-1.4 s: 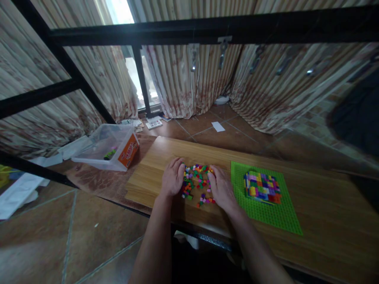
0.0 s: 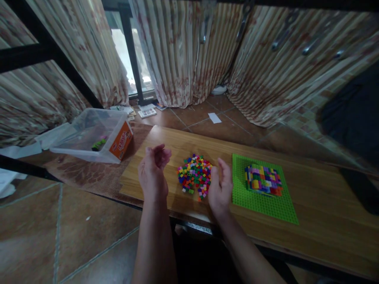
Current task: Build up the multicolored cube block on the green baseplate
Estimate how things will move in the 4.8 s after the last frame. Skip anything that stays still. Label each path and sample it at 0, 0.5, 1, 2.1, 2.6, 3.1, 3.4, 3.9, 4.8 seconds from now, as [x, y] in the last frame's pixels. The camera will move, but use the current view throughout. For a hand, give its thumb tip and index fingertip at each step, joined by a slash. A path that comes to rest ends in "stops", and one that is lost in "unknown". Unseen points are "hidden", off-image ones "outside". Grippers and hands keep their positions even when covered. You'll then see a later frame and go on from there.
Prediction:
small lime green brick: hidden hidden hidden [292, 178] [286, 185] [282, 188] [282, 186] [279, 185] hidden
left hand: [147, 145]/[163, 146] [147, 145]/[159, 145] [160, 145]/[164, 146] [245, 173]/[241, 172] [266, 189]/[265, 187] [282, 206]/[275, 190] [284, 207]/[276, 190] [284, 208]/[276, 190] [279, 208]/[276, 190]
right hand: [215, 172]/[216, 161] [194, 194]/[206, 167] [185, 175]/[180, 171] [297, 177]/[285, 173] [292, 188]/[285, 183] [289, 189]/[278, 187] [287, 189]/[278, 184] [283, 184]/[277, 185] [296, 180]/[286, 186]

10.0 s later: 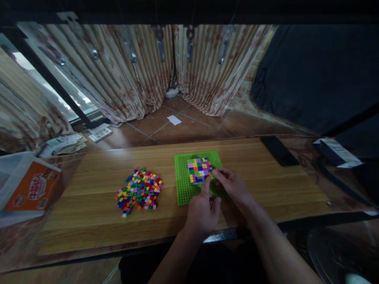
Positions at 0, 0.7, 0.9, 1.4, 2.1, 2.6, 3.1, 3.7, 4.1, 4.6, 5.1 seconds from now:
small yellow brick: hidden hidden hidden hidden [183, 189] [199, 190] [206, 180] [209, 179] hidden hidden hidden
left hand: [219, 199]/[212, 179] [182, 189]/[188, 184] [126, 187]/[130, 187] [125, 198]/[129, 194] [185, 189]/[185, 188] [199, 191]/[196, 190] [209, 203]/[209, 183] [215, 202]/[211, 180] [214, 203]/[212, 181] [214, 205]/[213, 181] [170, 187]/[173, 179]
right hand: [214, 170]/[214, 175] [214, 173]/[216, 173] [213, 172]/[216, 171] [211, 171]/[214, 171] [190, 197]/[184, 187] [201, 193]/[197, 191] [208, 182]/[205, 179] [213, 176]/[211, 171] [208, 175]/[208, 170] [207, 176]/[208, 170] [216, 169]/[215, 170]

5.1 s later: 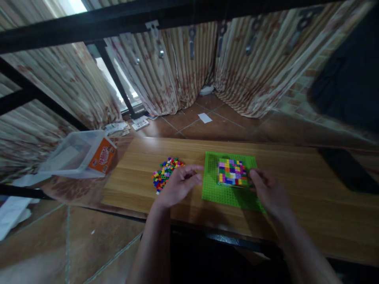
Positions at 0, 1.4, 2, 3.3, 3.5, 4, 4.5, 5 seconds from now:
small yellow brick: hidden [156, 166] [204, 178] [204, 175] [220, 179] hidden hidden hidden
left hand: [202, 177]/[204, 171] [159, 172]/[158, 165] [207, 183]/[206, 169] [206, 177]/[204, 175] [219, 182]/[219, 182] [234, 184]/[232, 183] [235, 186]/[233, 184] [233, 185]/[234, 187]
right hand: [250, 171]/[247, 172] [241, 171]/[240, 165] [205, 179]/[205, 180] [204, 183]/[198, 185] [237, 177]/[230, 174] [272, 170]/[265, 169] [258, 173]/[253, 171] [236, 178]/[241, 170]

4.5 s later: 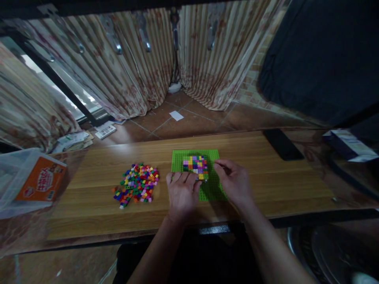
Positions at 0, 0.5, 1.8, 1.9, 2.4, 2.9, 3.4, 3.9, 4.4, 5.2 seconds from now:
small lime green brick: hidden hidden hidden hidden hidden [181, 180] [199, 169] [196, 173] [197, 171] hidden
left hand: [199, 181]/[198, 180] [197, 181]/[199, 182] [127, 192]/[125, 192] [128, 191]/[126, 192] [132, 186]/[133, 189] [180, 183]/[181, 184] [180, 177]/[181, 177] [185, 179]/[186, 178] [186, 180]/[187, 180] [170, 178]/[174, 178]
right hand: [214, 164]/[213, 164] [199, 173]/[205, 164] [199, 169]/[204, 166] [199, 168]/[204, 165] [208, 160]/[208, 160] [185, 184]/[181, 180] [200, 171]/[199, 170] [197, 174]/[196, 176] [199, 172]/[198, 172] [198, 172]/[200, 170]

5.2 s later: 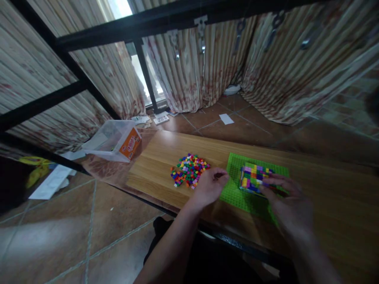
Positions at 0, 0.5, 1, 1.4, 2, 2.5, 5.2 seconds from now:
small dark green brick: hidden hidden [182, 158] [241, 180] [251, 180] hidden hidden
left hand: [229, 176]/[231, 178] [175, 167]/[178, 164] [182, 160]/[182, 159] [237, 183]/[242, 181] [243, 184]/[247, 177] [242, 187]/[245, 178] [183, 164]/[186, 163]

